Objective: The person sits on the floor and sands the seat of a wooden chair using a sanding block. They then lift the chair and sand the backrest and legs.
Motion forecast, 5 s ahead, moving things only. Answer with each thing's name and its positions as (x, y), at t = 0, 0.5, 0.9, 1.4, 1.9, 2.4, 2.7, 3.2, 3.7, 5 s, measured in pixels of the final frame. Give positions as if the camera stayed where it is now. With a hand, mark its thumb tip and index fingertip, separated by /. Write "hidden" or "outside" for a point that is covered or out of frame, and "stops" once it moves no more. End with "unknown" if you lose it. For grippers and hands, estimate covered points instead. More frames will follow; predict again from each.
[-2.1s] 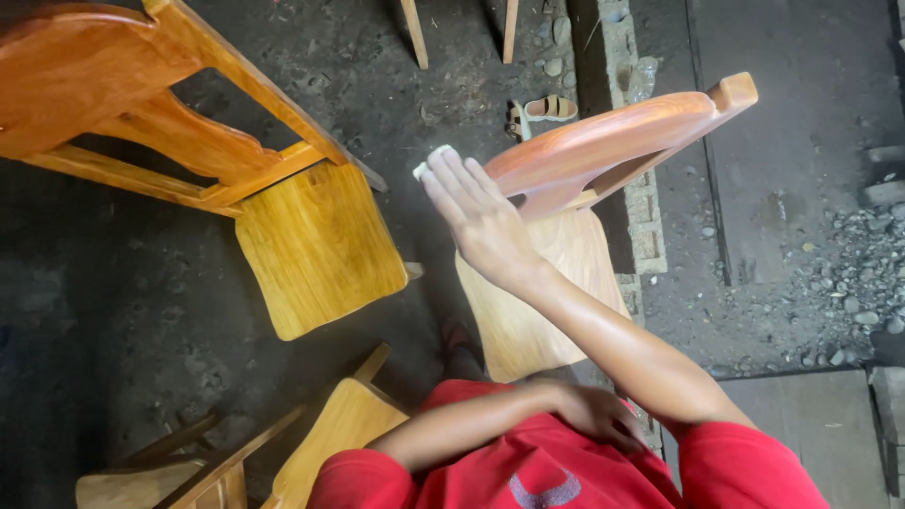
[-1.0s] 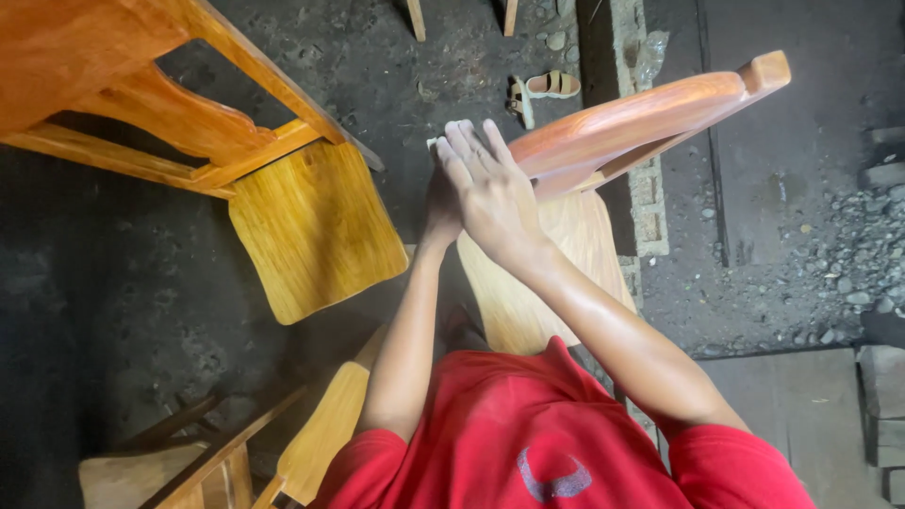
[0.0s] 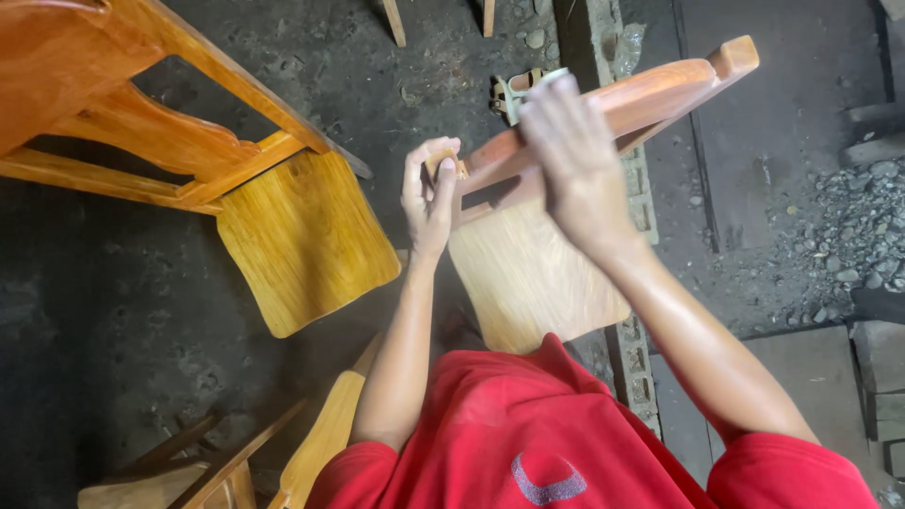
folded white sandpaper: (546, 85) (641, 61) (531, 113) (513, 123) (646, 59) (500, 117) (462, 158) (437, 155) (432, 158) (448, 141)
left hand: (445, 164)/(445, 145) (430, 150)/(447, 142) (427, 152)/(451, 147) (430, 156)/(450, 147) (429, 159)/(453, 153) (406, 149)/(445, 152) (413, 154)/(411, 139) (420, 150)/(410, 137) (429, 150)/(432, 132) (421, 163)/(423, 151)
right hand: (555, 142)/(522, 109) (620, 122)/(590, 83) (531, 133)/(506, 130) (515, 136)/(495, 132) (648, 57)/(628, 82) (501, 171)/(478, 142) (474, 187)/(460, 155) (448, 200)/(432, 163) (437, 207)/(416, 171) (443, 172)/(431, 151)

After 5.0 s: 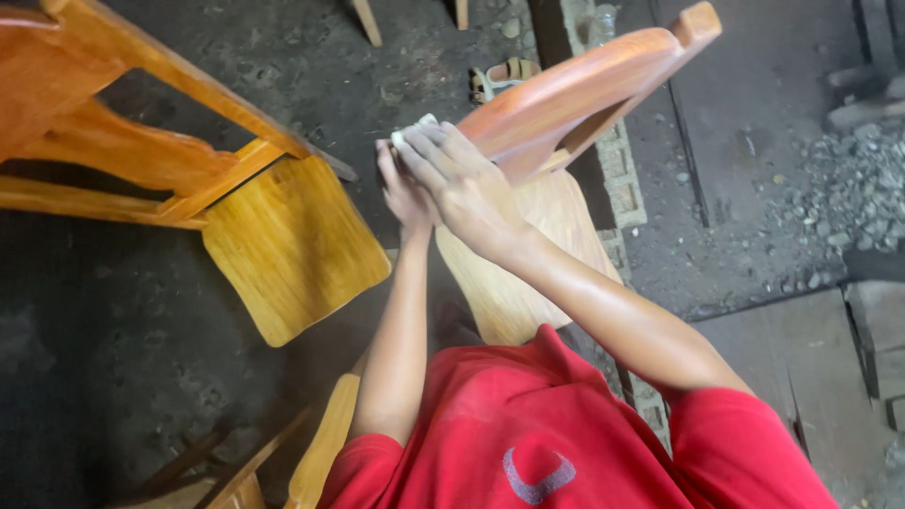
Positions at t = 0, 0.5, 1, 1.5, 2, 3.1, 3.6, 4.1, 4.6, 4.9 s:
folded white sandpaper: (413, 133) (417, 154) (406, 132) (417, 155) (398, 130) (405, 156) (470, 175) (406, 197) (438, 119) (556, 63)
left hand: (396, 159)/(397, 147) (392, 145)/(408, 135) (401, 153)/(408, 143) (404, 151)/(405, 135) (403, 150)/(394, 136) (424, 168)/(384, 138) (389, 148)/(414, 137) (376, 155)/(419, 152) (388, 152)/(410, 140) (405, 148)/(418, 140)
right hand: (410, 165)/(397, 145) (425, 198)/(410, 173) (414, 173)/(396, 145) (428, 201)/(408, 171) (410, 165)/(387, 137) (419, 197)/(402, 159) (493, 215)/(468, 175) (443, 224)/(403, 206) (450, 180)/(432, 162) (577, 83)/(552, 59)

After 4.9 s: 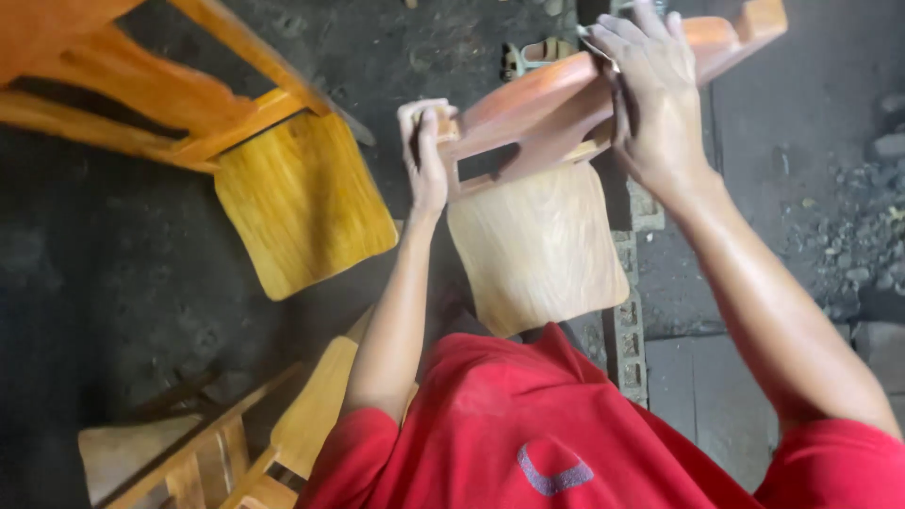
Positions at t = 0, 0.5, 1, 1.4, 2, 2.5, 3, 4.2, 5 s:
folded white sandpaper: (597, 41) (573, 57) (648, 44) (610, 43) outside outside (781, 10) (689, 99) (741, 25)
left hand: (424, 116)/(439, 109) (414, 114)/(442, 111) (425, 123)/(435, 99) (503, 121)/(479, 103) (521, 114)/(456, 129) (517, 112)/(459, 130) (517, 112)/(466, 124) stops
right hand: (616, 66)/(593, 36) (595, 69)/(572, 40) (673, 85)/(650, 38) (620, 94)/(603, 47) (758, 56)/(756, 10) (767, 29)/(745, 6) (788, 50)/(786, 8) (692, 87)/(678, 78) (702, 81)/(727, 42)

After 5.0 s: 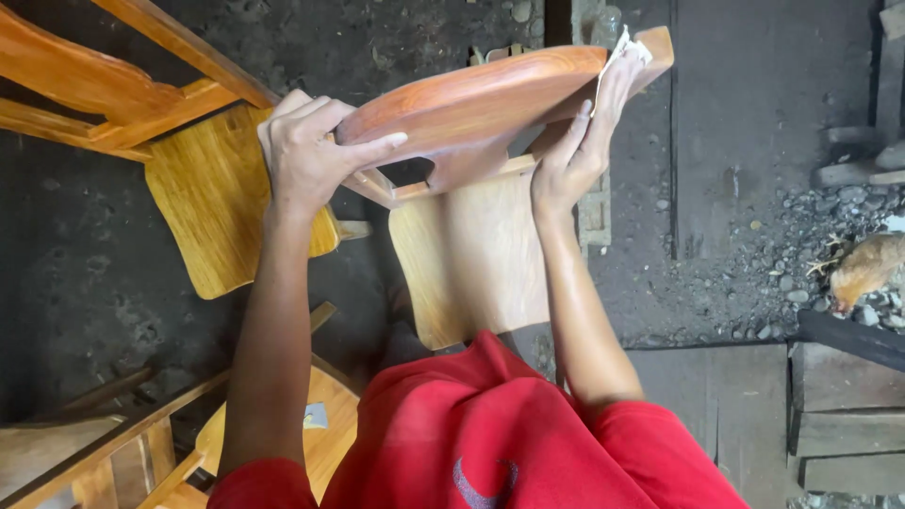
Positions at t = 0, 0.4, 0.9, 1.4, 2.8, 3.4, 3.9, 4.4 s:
folded white sandpaper: (625, 57) (609, 57) (479, 62) (342, 76) (421, 141) (537, 120) hidden hidden
left hand: (401, 131)/(353, 131) (393, 124)/(360, 112) (288, 94)/(317, 83) (268, 92)/(304, 57) (285, 98)/(327, 114) stops
right hand: (590, 110)/(613, 72) (566, 105)/(605, 77) (478, 121)/(459, 74) (339, 135)/(330, 103) (387, 154)/(419, 134) (499, 135)/(531, 120) (521, 119)/(557, 109) (475, 104)/(527, 88)

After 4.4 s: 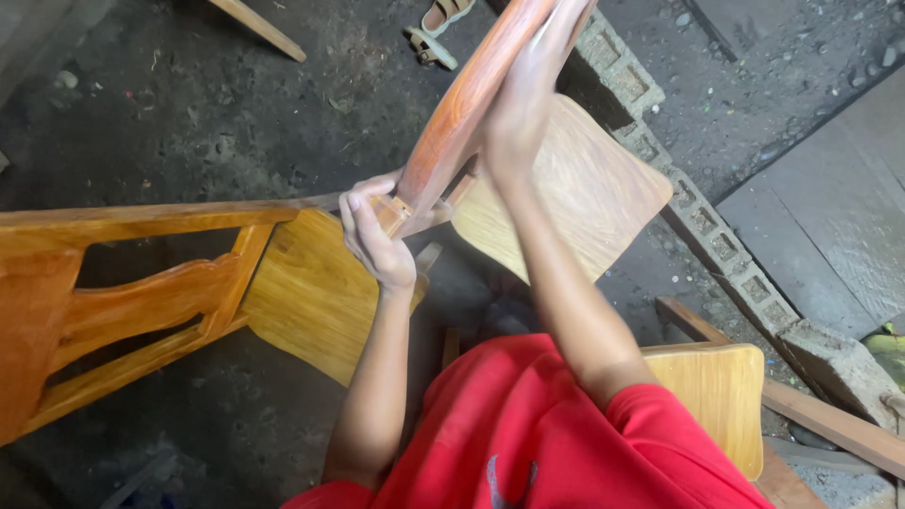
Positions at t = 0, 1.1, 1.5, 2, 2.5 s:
right hand: (514, 73)/(549, 16) outside outside outside/(647, 8) outside

